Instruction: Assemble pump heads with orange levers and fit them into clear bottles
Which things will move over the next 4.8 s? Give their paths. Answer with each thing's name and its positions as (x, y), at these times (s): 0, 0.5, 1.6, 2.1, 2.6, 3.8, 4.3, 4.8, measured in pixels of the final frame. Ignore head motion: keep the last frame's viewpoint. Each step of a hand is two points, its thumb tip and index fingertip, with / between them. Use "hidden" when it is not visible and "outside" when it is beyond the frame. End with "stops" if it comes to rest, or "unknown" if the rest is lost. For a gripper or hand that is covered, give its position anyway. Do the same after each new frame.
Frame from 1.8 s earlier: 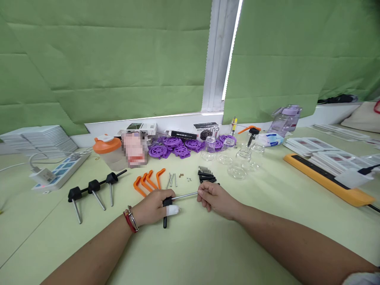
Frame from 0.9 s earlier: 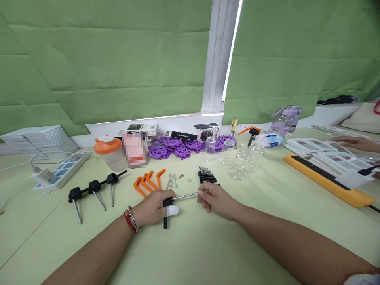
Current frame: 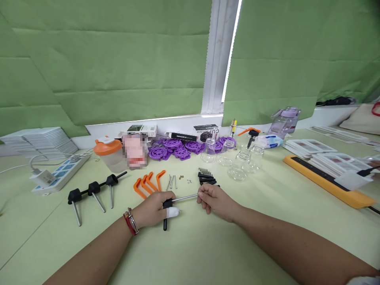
black pump head with metal tube: (172, 203) (173, 202) (172, 202) (173, 203) (171, 204) (40, 226) (40, 231) (40, 231)
left hand: (179, 211)/(173, 208) (179, 211)/(173, 208) (180, 211)/(173, 208) (180, 211)/(174, 208) (178, 213)/(173, 210) (58, 213)/(43, 225) (76, 197)/(76, 182) unknown
right hand: (198, 192)/(200, 199) (197, 196)/(199, 196) (198, 193)/(200, 199) (197, 196)/(200, 199) (198, 197)/(199, 200) (197, 201)/(196, 200) (196, 202)/(196, 200) (191, 180)/(187, 180)

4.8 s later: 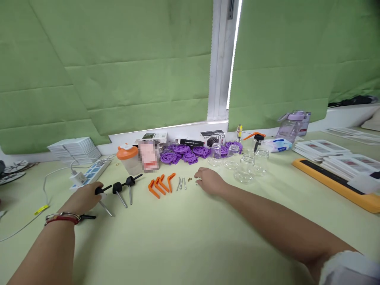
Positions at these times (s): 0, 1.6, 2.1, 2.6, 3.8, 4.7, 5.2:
right hand: (198, 181)/(195, 181) (202, 205)/(202, 209) (209, 197)/(210, 195) (208, 197)/(209, 195) (206, 191)/(211, 201) (206, 195)/(210, 201) (206, 195)/(209, 199)

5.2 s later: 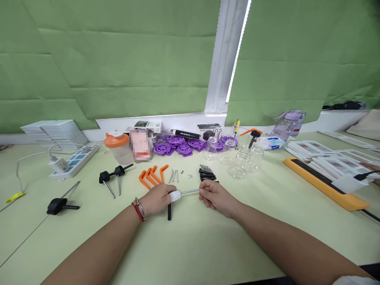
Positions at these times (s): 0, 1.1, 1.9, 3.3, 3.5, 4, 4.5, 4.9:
black pump head with metal tube: (175, 196) (175, 196) (175, 195) (77, 170) hidden hidden hidden (81, 189)
black pump head with metal tube: (105, 179) (105, 179) (105, 179) (105, 179) (105, 179) (105, 179) (107, 176) (142, 169)
left hand: (181, 193)/(169, 200) (181, 191)/(172, 200) (181, 191)/(172, 199) (87, 170)/(83, 176) (95, 178)/(89, 184) (108, 174)/(103, 171) (107, 177)/(108, 170) (154, 173)/(147, 168)

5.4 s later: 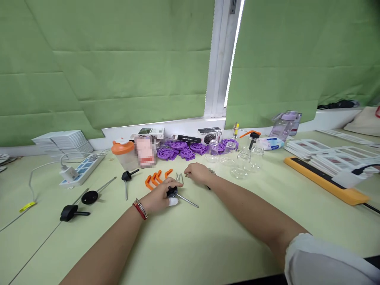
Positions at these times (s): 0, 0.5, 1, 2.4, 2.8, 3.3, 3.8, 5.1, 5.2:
black pump head with metal tube: (175, 194) (174, 191) (179, 195) (185, 196) stops
left hand: (177, 201)/(185, 187) (175, 201)/(180, 190) (179, 203)/(183, 202) (169, 205)/(188, 204) (169, 205)/(189, 204) (168, 205)/(189, 205) (168, 207)/(188, 205) (170, 205)/(188, 197) (169, 205)/(187, 190)
right hand: (188, 176)/(185, 175) (188, 174)/(187, 175) (204, 188)/(206, 193) (206, 186)/(210, 189) (205, 186)/(210, 193) (205, 185)/(210, 195) (205, 184)/(210, 193) (206, 189)/(207, 192) (206, 190)/(207, 192)

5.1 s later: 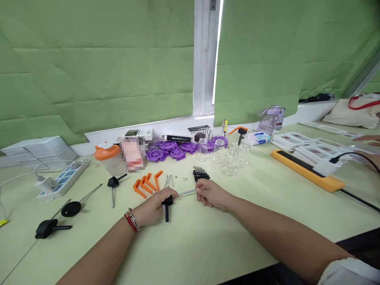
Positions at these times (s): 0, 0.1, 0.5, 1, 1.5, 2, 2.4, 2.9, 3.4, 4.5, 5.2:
left hand: (159, 210)/(178, 200) (159, 210)/(176, 192) (159, 210)/(176, 199) (159, 210)/(175, 201) stops

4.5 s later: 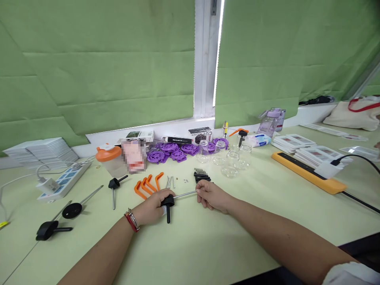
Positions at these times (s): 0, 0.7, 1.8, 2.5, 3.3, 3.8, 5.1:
black pump head with metal tube: (173, 200) (170, 201) (91, 195) (89, 202) stops
black pump head with metal tube: (115, 186) (115, 186) (115, 186) (118, 183) (173, 194) (173, 209) (171, 197)
small brass fitting: (177, 177) (177, 177) (177, 177) (177, 177) (177, 177) (177, 177) (193, 178)
left hand: (160, 212)/(176, 202) (161, 212)/(176, 204) (92, 205)/(92, 199) (119, 187)/(121, 183) (180, 200)/(170, 186) (176, 237)/(185, 207) (174, 202)/(176, 198)
right hand: (196, 190)/(197, 192) (196, 192)/(198, 196) (194, 192)/(196, 198) (194, 192)/(196, 197) (188, 205)/(191, 212) (191, 205)/(196, 213) (193, 181)/(193, 181)

